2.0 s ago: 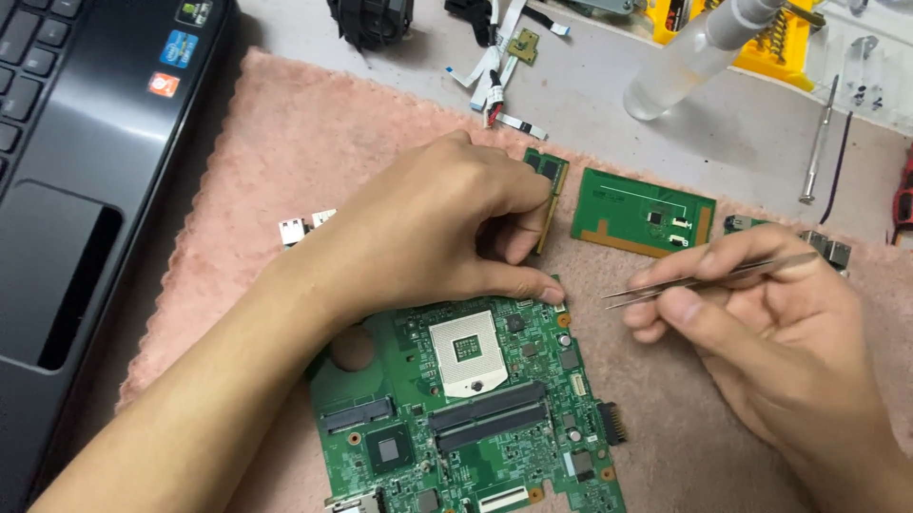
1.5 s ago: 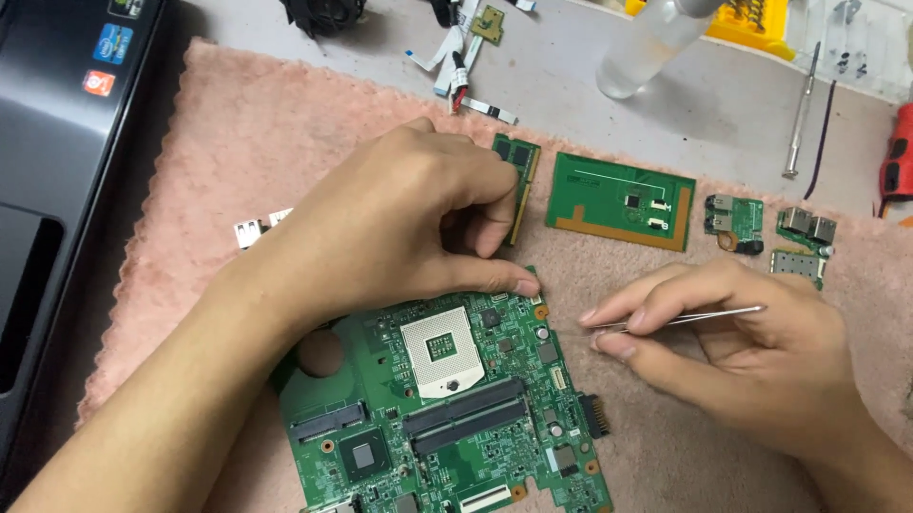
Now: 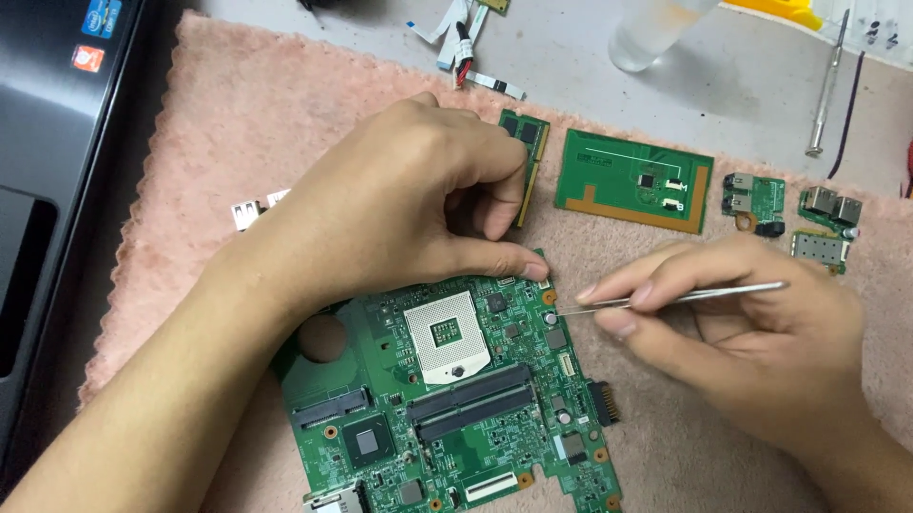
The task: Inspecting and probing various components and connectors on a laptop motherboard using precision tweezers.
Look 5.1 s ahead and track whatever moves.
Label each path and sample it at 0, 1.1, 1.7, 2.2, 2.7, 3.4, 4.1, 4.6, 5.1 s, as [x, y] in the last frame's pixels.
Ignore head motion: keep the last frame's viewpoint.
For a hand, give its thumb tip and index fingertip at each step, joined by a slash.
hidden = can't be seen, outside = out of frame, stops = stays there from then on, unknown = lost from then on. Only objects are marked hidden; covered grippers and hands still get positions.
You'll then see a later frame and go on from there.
metal precision tweezers: [673, 298] [662, 302] [685, 353] stops
right hand: [604, 329]/[637, 305] [603, 330]/[621, 308] [610, 377]/[635, 358] [614, 379]/[638, 359] [619, 367]/[642, 355] [619, 368]/[641, 356] [618, 369]/[646, 354] [614, 375]/[644, 354] [609, 377]/[640, 361]

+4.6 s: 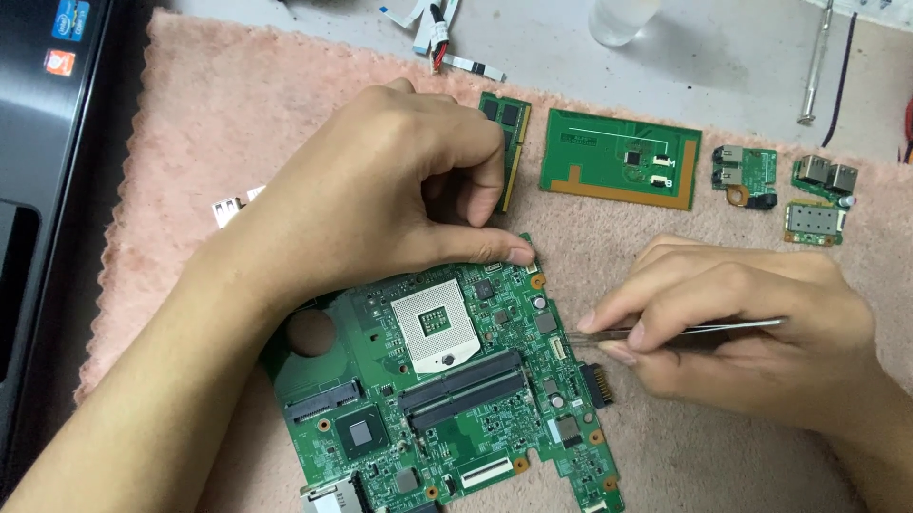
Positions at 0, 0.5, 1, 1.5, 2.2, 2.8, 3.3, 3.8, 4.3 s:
metal precision tweezers: [679, 331] [676, 331] [677, 330] [676, 330] [676, 331] [687, 402] [691, 410] [702, 411] [689, 418]
right hand: [603, 358]/[631, 335] [598, 360]/[628, 342] [604, 370]/[631, 343] [600, 371]/[629, 342] [600, 364]/[625, 339] [623, 421]/[637, 394] [621, 419]/[636, 402] [636, 427]/[649, 410] [621, 417]/[627, 409]

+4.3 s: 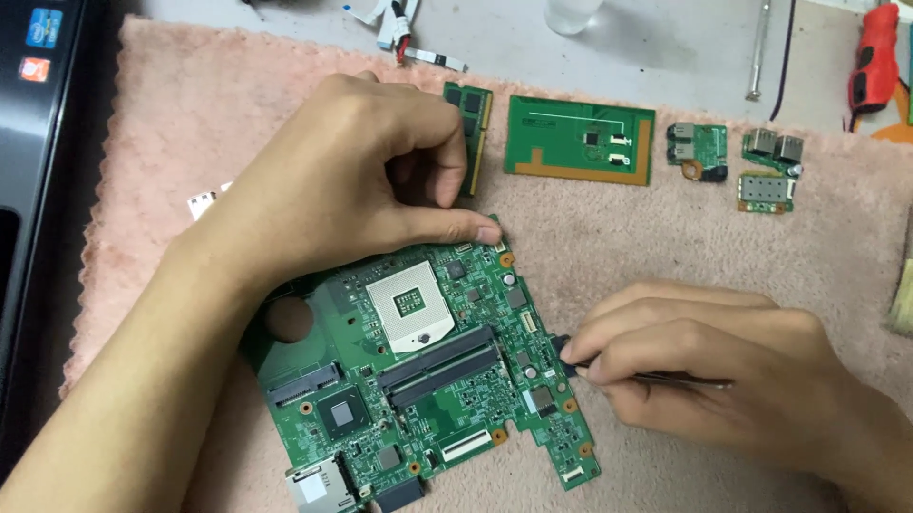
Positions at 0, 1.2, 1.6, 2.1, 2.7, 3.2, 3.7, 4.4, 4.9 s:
metal precision tweezers: [649, 376] [638, 369] [639, 363] [637, 361] [642, 357] [646, 353] [646, 346] stops
right hand: [588, 382]/[592, 372] [588, 376]/[580, 364] [587, 377]/[582, 359] [586, 377]/[580, 360] [587, 371]/[579, 353] [592, 372]/[583, 353] [589, 364]/[584, 355] [583, 359]/[581, 338] [581, 357]/[581, 340]

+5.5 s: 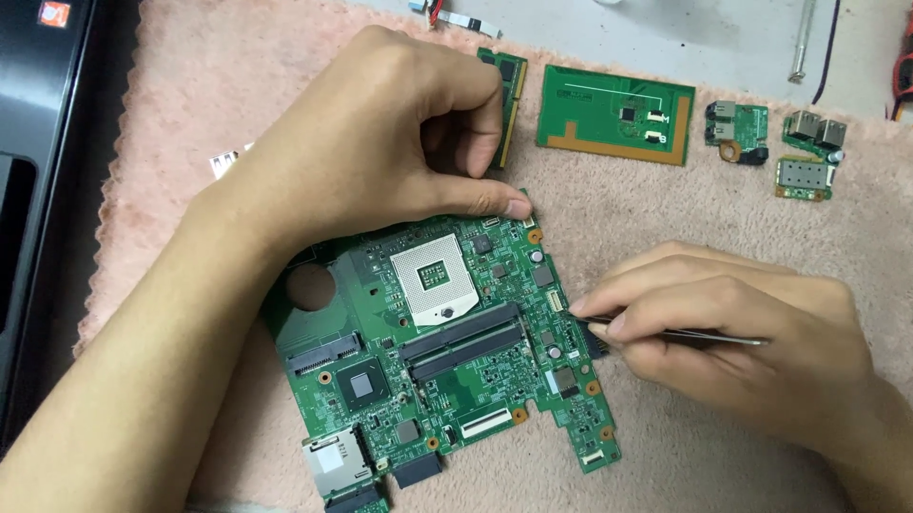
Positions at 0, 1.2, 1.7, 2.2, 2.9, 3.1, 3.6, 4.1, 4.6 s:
metal precision tweezers: [672, 332] [650, 337] [646, 334] [651, 326] [666, 323] [658, 321] stops
right hand: [611, 339]/[615, 321] [586, 348]/[595, 330] [582, 349]/[594, 332] [588, 338]/[598, 323] [593, 340]/[611, 333] [587, 339]/[603, 327] [581, 334]/[606, 326] [587, 327]/[604, 327] [580, 324]/[602, 324]

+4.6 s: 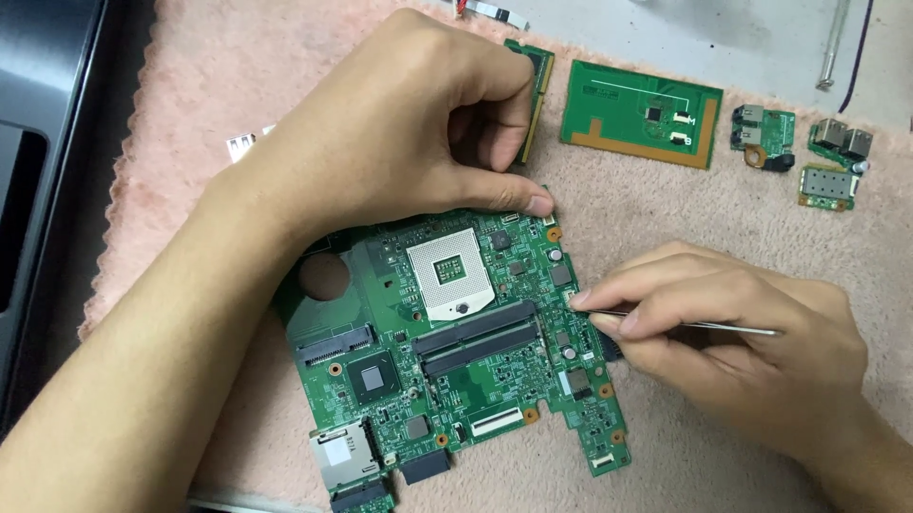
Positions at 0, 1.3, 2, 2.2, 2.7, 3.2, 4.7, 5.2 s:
metal precision tweezers: [682, 322] [675, 314] [706, 229] [723, 191] [671, 276] [661, 294] [647, 275] [652, 277]
right hand: [599, 326]/[623, 327] [594, 326]/[614, 318] [676, 247]/[678, 236] [697, 224]/[701, 183] [623, 292]/[616, 278] [604, 299]/[600, 290] [583, 296]/[627, 271] [581, 296]/[630, 272]

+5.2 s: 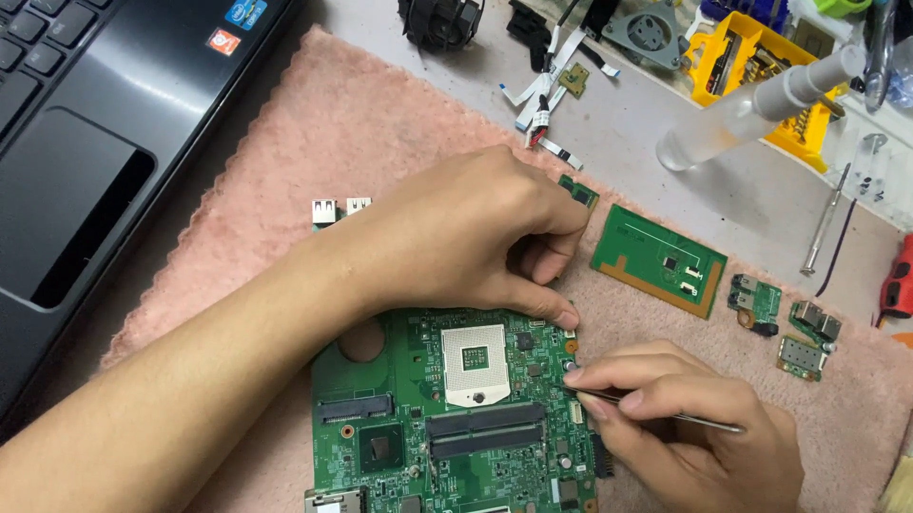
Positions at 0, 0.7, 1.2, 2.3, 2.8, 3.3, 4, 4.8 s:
metal precision tweezers: [656, 409] [656, 399] [682, 346] [660, 394] [667, 387] [675, 383] [649, 389] [659, 377]
right hand: [587, 407]/[639, 400] [586, 400]/[642, 391] [626, 365]/[680, 342] [594, 387]/[626, 395] [606, 397]/[631, 374] [609, 395]/[650, 372] [588, 394]/[635, 380] [598, 384]/[634, 363]

